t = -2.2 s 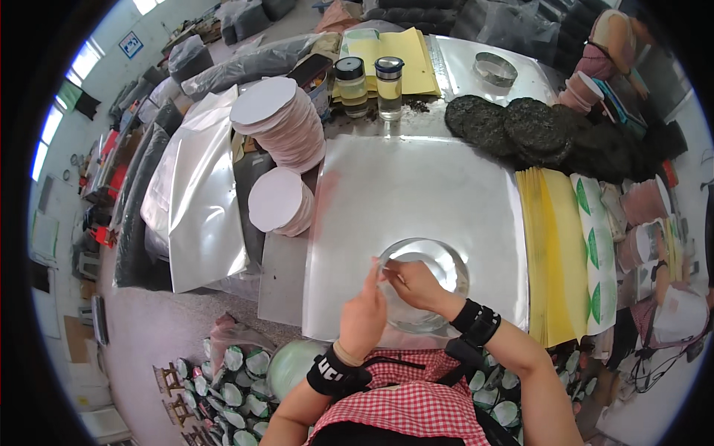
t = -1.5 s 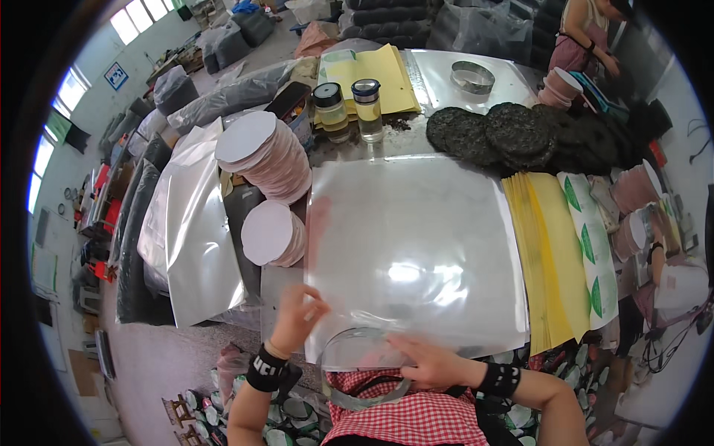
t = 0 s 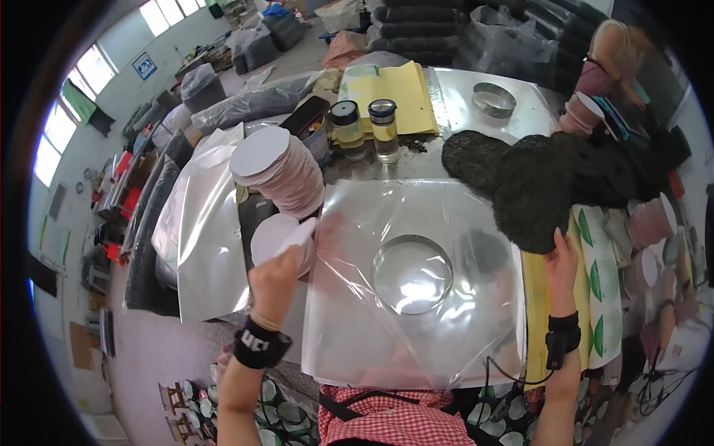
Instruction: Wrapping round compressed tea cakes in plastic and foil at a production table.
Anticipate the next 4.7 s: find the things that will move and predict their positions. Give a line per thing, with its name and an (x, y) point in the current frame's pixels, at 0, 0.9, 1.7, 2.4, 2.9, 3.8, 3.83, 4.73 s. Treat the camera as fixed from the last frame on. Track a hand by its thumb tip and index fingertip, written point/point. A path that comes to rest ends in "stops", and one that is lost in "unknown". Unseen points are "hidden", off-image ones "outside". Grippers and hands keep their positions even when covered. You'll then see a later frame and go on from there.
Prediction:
dark round tea cake: (532, 201) (467, 256) (411, 272) (414, 273) (411, 273) (408, 280) (408, 281) (405, 285)
clear plastic sheet: (413, 279) (413, 279) (413, 279) (413, 279) (408, 279) (405, 264) (404, 266) (406, 284)
white paper disc: (288, 240) (403, 276) hidden hidden hidden hidden hidden hidden
left hand: (296, 254)/(294, 254) (398, 319)/(408, 309) (406, 296)/(402, 244) (400, 340)/(400, 307) (378, 329)/(368, 300) (398, 289)/(378, 251) (396, 283)/(375, 246) (411, 302)/(408, 268)
right hand: (560, 227)/(556, 225) (501, 280)/(497, 273) (434, 289)/(446, 242) (418, 293)/(425, 252) (415, 298)/(423, 257) (404, 286)/(404, 260) (402, 287)/(398, 263) (410, 290)/(412, 282)

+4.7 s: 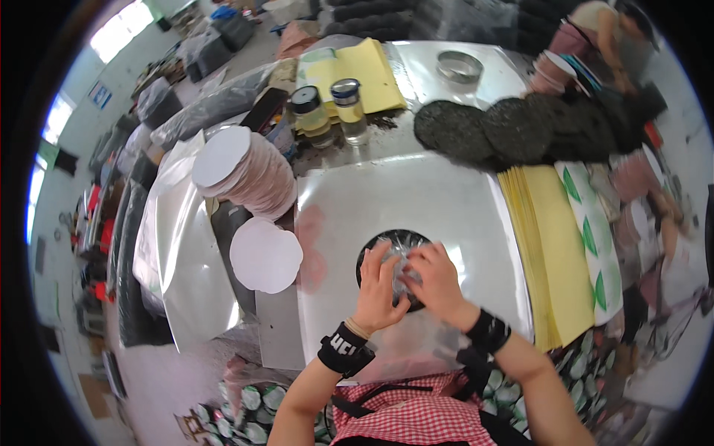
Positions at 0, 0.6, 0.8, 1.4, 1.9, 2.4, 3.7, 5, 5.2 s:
metal ring mold: (397, 270) (397, 270) (397, 270) (397, 270) (397, 270) (397, 270) (416, 314) (403, 264) (403, 264)
dark round tea cake: (517, 129) (517, 129) (517, 129) (517, 129) (517, 129) (517, 129) (517, 129) (516, 125) (442, 205)
white paper disc: (266, 255) (266, 255) (266, 255) (266, 255) (266, 255) (266, 255) (266, 255) (395, 254) (401, 264)
round green and white label: (607, 288) (607, 288) (607, 288) (605, 281) (463, 261) (394, 269) hidden hidden hidden
right hand: (404, 274)/(404, 265) (534, 256)/(535, 251) (590, 312)/(600, 299) (596, 294)/(597, 292) (452, 290)/(466, 252) (398, 264)/(399, 225) (441, 350)/(451, 329) (541, 138)/(540, 142) (486, 212)/(485, 215)

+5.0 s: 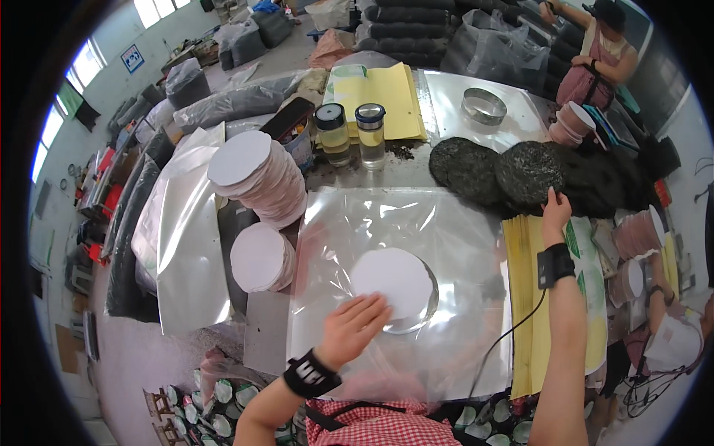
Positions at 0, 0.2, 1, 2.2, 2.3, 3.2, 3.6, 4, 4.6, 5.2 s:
dark round tea cake: (529, 173) (445, 244) (397, 291) (399, 287) (401, 285) (396, 297) (399, 295) (396, 294) stops
round green and white label: (590, 287) (590, 287) (590, 287) (590, 287) (590, 287) (590, 287) (590, 287) (590, 287) (590, 287) (634, 327)
left hand: (380, 321)/(386, 309) (388, 332)/(391, 314) (386, 320)/(389, 269) (340, 397)/(350, 385) (354, 341)/(348, 306) (391, 310)/(378, 281) (398, 303)/(392, 284) (393, 310)/(405, 276) unknown
right hand: (550, 188)/(549, 192) (485, 255)/(484, 258) (407, 300)/(406, 273) (407, 313)/(408, 266) (407, 311)/(410, 269) (393, 293)/(414, 261) (436, 231)/(430, 228) (403, 308)/(397, 301) (555, 297)/(561, 289) (640, 334)/(634, 332)

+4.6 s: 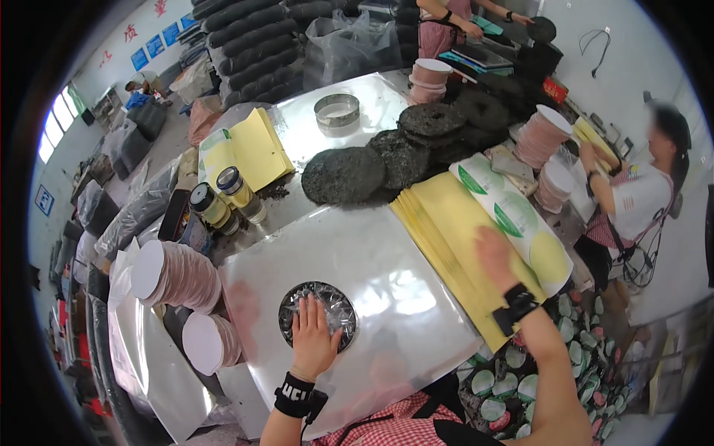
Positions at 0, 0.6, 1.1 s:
round green and white label: (514, 213) (583, 220) (314, 321)
right hand: (477, 243)/(479, 233) (592, 223)/(586, 224) (345, 354)/(328, 312)

